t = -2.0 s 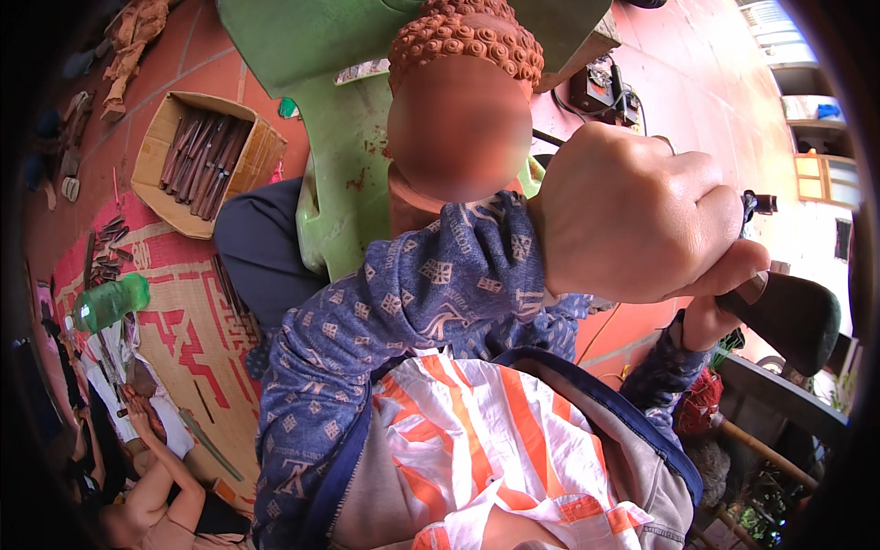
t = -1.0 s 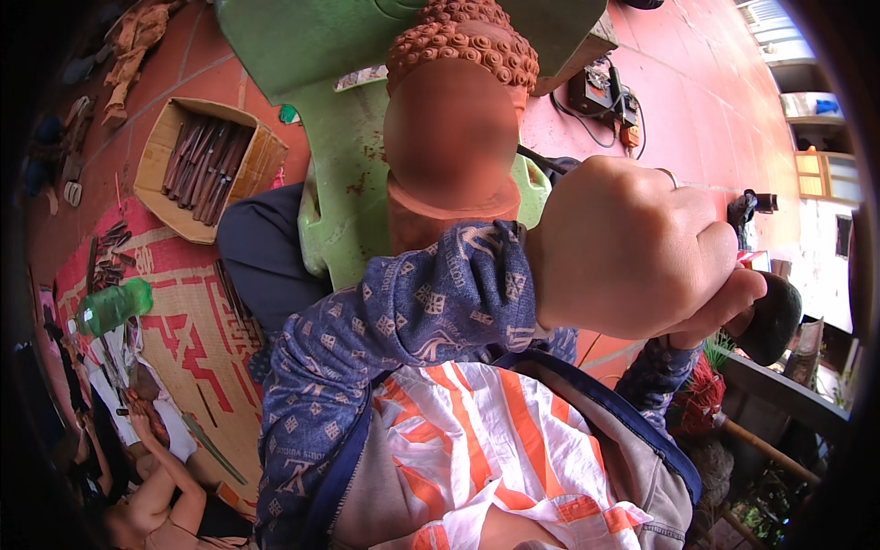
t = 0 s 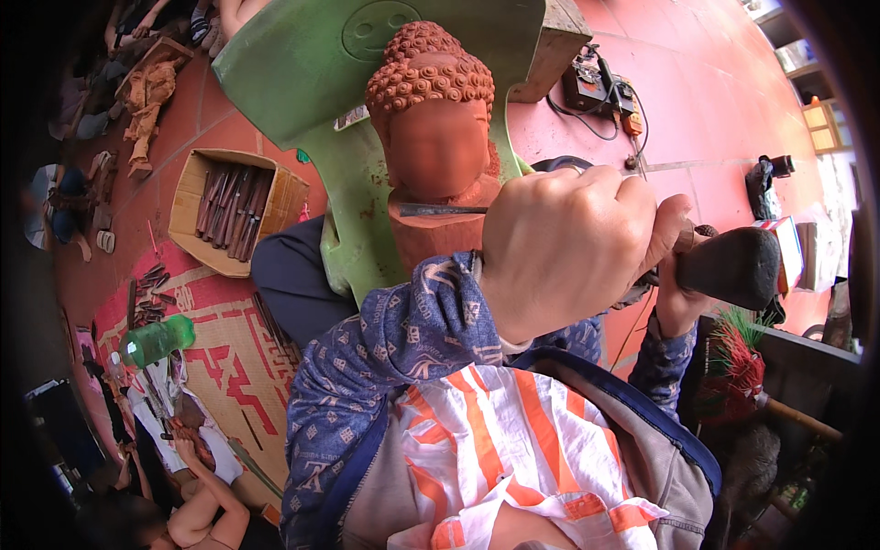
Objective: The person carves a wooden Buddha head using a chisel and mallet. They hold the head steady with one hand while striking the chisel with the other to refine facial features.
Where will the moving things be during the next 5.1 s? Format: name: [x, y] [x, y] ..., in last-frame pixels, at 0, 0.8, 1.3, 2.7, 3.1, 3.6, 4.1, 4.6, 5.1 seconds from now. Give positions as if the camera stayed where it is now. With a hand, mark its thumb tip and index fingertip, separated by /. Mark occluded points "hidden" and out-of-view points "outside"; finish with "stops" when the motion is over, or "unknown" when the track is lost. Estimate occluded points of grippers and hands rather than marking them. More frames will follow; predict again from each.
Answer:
wooden-handled chisel: [571, 224] [545, 258] [598, 198] [613, 138] [601, 120] [623, 182] [623, 174] [618, 171] [616, 162]
dark wooden mallet: [726, 268] [652, 296] [713, 270] [811, 222] [813, 203] [819, 208] [816, 220] [803, 221] [823, 243]
left hand: [669, 209]/[616, 221] [638, 287]/[582, 277] [691, 211]/[645, 201] [712, 115]/[651, 102] [700, 87]/[649, 81] [728, 241]/[673, 206] [719, 220]/[656, 184] [726, 195]/[654, 156] [728, 188]/[652, 146]
right hand: [661, 239]/[670, 249] [592, 263]/[610, 265] [624, 252]/[666, 211] [737, 169]/[752, 170] [740, 165]/[758, 161] [731, 198]/[759, 176] [730, 205]/[759, 181] [730, 199]/[758, 175] [741, 197]/[773, 171]

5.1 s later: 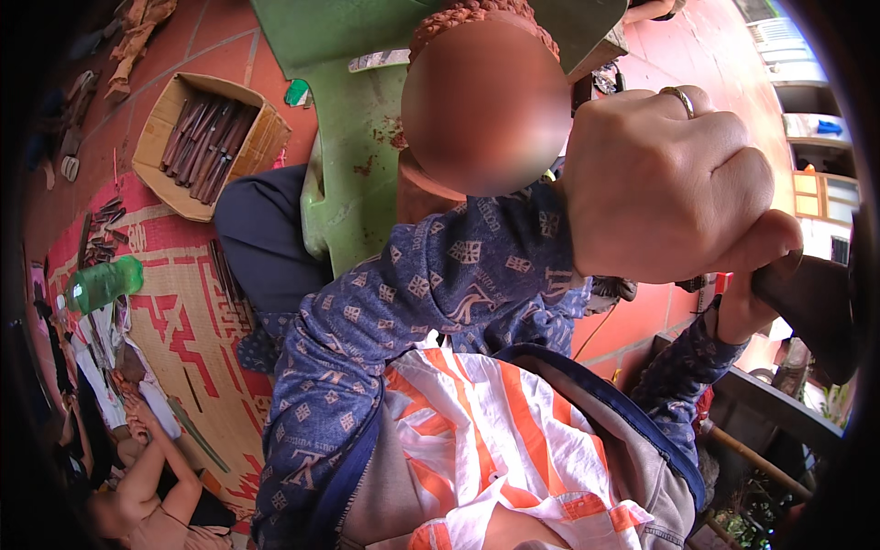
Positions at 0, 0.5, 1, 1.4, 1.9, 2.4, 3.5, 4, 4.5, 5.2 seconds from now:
wooden-handled chisel: [681, 187] [670, 195] [680, 161] [683, 148] [671, 109] [690, 200] [665, 197] [656, 193] [580, 385] [440, 289]
dark wooden mallet: [807, 302] [807, 303] [816, 280] [827, 257] [842, 236] [844, 273] [810, 269] [768, 300] [693, 309] [581, 325]
left hand: [772, 244]/[720, 185] [773, 268]/[717, 198] [798, 228]/[733, 161] [807, 199]/[733, 136] [802, 130]/[729, 91] [781, 275]/[749, 217] [767, 239]/[712, 204] [741, 226]/[711, 200] [629, 469]/[607, 387] [480, 324]/[448, 267]
right hand: [743, 242]/[777, 228] [742, 241]/[779, 229] [755, 221]/[791, 207] [769, 212]/[794, 199] [784, 192]/[793, 194] [773, 227]/[800, 221] [746, 239]/[763, 233] [722, 235]/[735, 241] [617, 263]/[635, 273] [501, 335]/[507, 288]

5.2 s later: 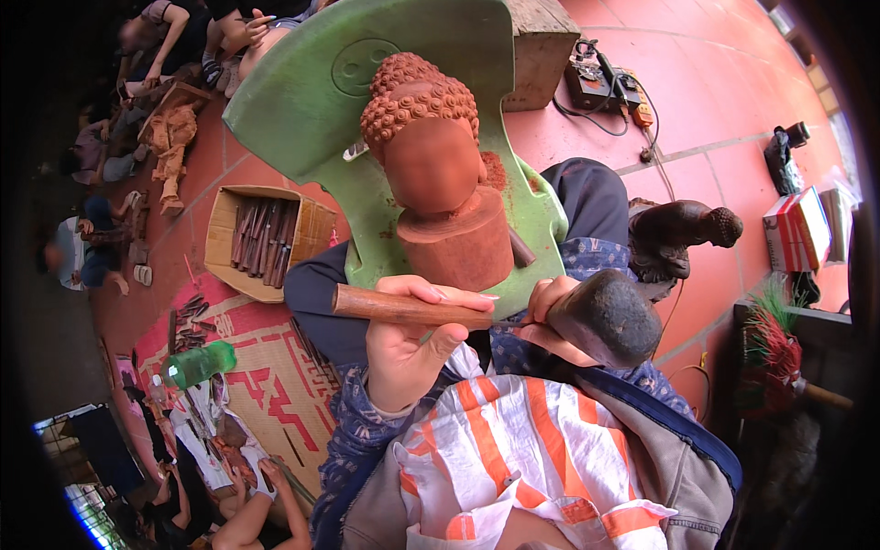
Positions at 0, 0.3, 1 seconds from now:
wooden-handled chisel: [426, 312] [408, 295] [322, 221]
dark wooden mallet: [602, 318] [598, 295] [654, 186]
left hand: [462, 333]/[433, 294] [484, 308]/[466, 287] [409, 165]/[386, 162]
right hand: [525, 345]/[522, 301] [525, 324]/[531, 296] [584, 272]/[593, 250]

